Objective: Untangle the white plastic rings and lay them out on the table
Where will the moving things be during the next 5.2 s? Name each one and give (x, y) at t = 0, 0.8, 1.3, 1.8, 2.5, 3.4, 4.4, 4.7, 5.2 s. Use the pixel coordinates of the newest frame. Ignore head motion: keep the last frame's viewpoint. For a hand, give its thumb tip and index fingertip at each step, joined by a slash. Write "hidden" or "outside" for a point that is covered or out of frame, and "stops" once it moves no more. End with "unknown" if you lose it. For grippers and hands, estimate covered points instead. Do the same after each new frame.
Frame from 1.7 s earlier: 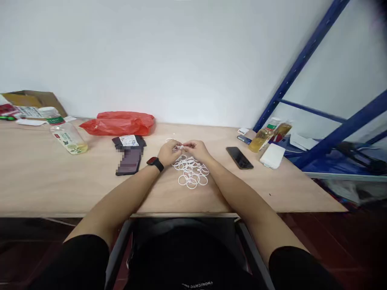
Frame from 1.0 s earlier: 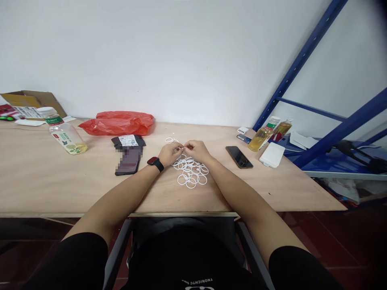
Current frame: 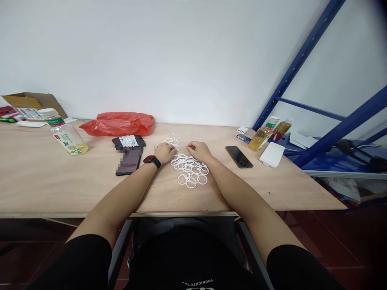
white plastic ring: hidden hidden hidden hidden hidden (181, 153) (187, 145) (186, 146) (183, 147)
left hand: (175, 149)/(174, 150) (176, 152)/(172, 154) (175, 151)/(179, 151) (179, 150)/(182, 146) (182, 148)/(182, 146) (175, 144)/(171, 148) (179, 149)/(176, 152) (179, 148)/(179, 148) (179, 148)/(179, 146)
right hand: (188, 148)/(186, 149) (186, 151)/(184, 152) (185, 152)/(181, 150) (184, 150)/(181, 150) (185, 149)/(183, 149) (187, 153)/(185, 154) (189, 144)/(186, 137) (187, 144)/(186, 142) (187, 145)/(186, 145)

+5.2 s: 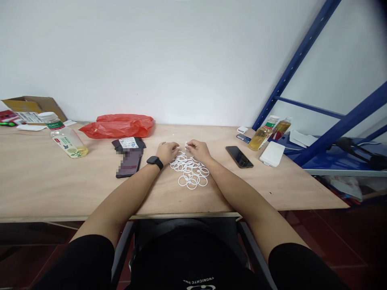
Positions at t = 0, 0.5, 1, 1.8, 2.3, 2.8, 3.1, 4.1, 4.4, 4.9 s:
left hand: (178, 149)/(179, 146) (178, 148)/(177, 148) (179, 148)/(179, 147) (179, 148)/(180, 146) (180, 147)/(180, 147) (181, 147)/(180, 146) (183, 152)/(185, 148) (186, 152)/(183, 157) (187, 155)/(184, 155) (182, 148)/(183, 151)
right hand: (187, 146)/(186, 145) (186, 147)/(186, 147) (187, 146)/(183, 144) (188, 145)/(186, 145) (186, 153)/(185, 153) (186, 149)/(185, 148) (185, 152)/(182, 152) (188, 157)/(185, 157) (188, 157)/(185, 157) (189, 152)/(185, 151)

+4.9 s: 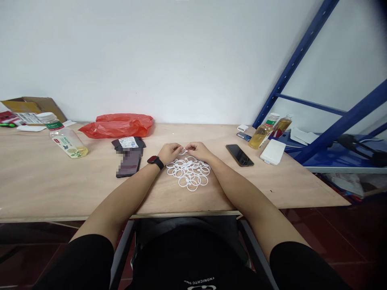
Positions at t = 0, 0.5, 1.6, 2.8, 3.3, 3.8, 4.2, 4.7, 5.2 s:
white plastic ring: (183, 151) (185, 150) (187, 151) (187, 153) (184, 153) (183, 152) (185, 150) (193, 149) hidden
left hand: (182, 147)/(182, 150) (184, 149)/(183, 150) (185, 148)/(183, 152) (183, 150)/(185, 151) (180, 150)/(182, 151) (179, 149)/(183, 150) (181, 145)/(182, 144) (174, 154)/(177, 156) (177, 151)/(178, 151)
right hand: (189, 151)/(185, 150) (188, 146)/(186, 144) (192, 146)/(189, 144) (188, 151)/(185, 151) (185, 150)/(182, 150) (183, 150)/(180, 152) (186, 147)/(183, 146) (193, 145)/(192, 145) (185, 149)/(184, 147)

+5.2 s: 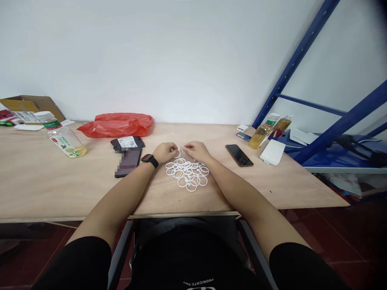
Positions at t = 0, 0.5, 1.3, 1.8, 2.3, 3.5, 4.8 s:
white plastic ring: (177, 152) (182, 150) (183, 150) (178, 144) (180, 147) hidden hidden
white plastic ring: hidden hidden hidden (181, 158) (183, 155) (183, 149) (187, 152)
right hand: (184, 148)/(183, 147) (185, 149)/(180, 147) (186, 150)/(182, 148) (188, 147)/(183, 141) (183, 155)/(181, 156) (186, 150)/(183, 149) (190, 150)/(188, 150)

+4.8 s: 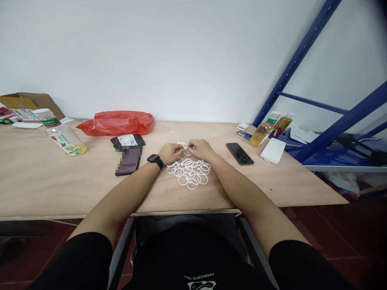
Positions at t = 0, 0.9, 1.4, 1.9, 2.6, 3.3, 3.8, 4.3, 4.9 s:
left hand: (183, 150)/(184, 150) (179, 150)/(180, 151) (177, 148)/(179, 150) (180, 146)/(181, 144) (180, 155)/(183, 155) (188, 154)/(192, 150) (185, 149)/(185, 144) (186, 150)/(184, 148) (186, 151)/(187, 150)
right hand: (190, 148)/(189, 148) (185, 150)/(181, 149) (183, 151)/(179, 151) (188, 146)/(185, 145) (208, 153)/(203, 150) (191, 150)/(192, 150) (191, 147)/(185, 142) (190, 149)/(183, 147) (190, 150)/(185, 149)

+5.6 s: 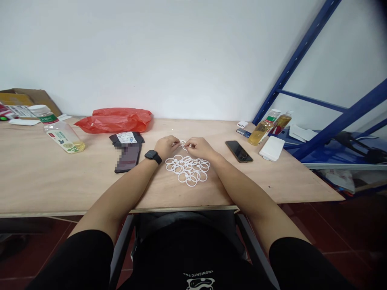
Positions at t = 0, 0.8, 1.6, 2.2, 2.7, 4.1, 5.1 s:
white plastic ring: (178, 159) (180, 159) (183, 149) (185, 151) (185, 149) (178, 142) hidden
left hand: (180, 144)/(179, 144) (180, 146)/(183, 146) (183, 150)/(183, 151) (183, 152)/(184, 154) (184, 151)/(183, 154) (178, 142)/(176, 143) (180, 148)/(182, 149)
right hand: (188, 147)/(183, 148) (184, 160)/(179, 162) (187, 149)/(184, 148) (187, 151)/(185, 150) (188, 149)/(187, 148) (186, 151)/(179, 149) (186, 147)/(184, 147)

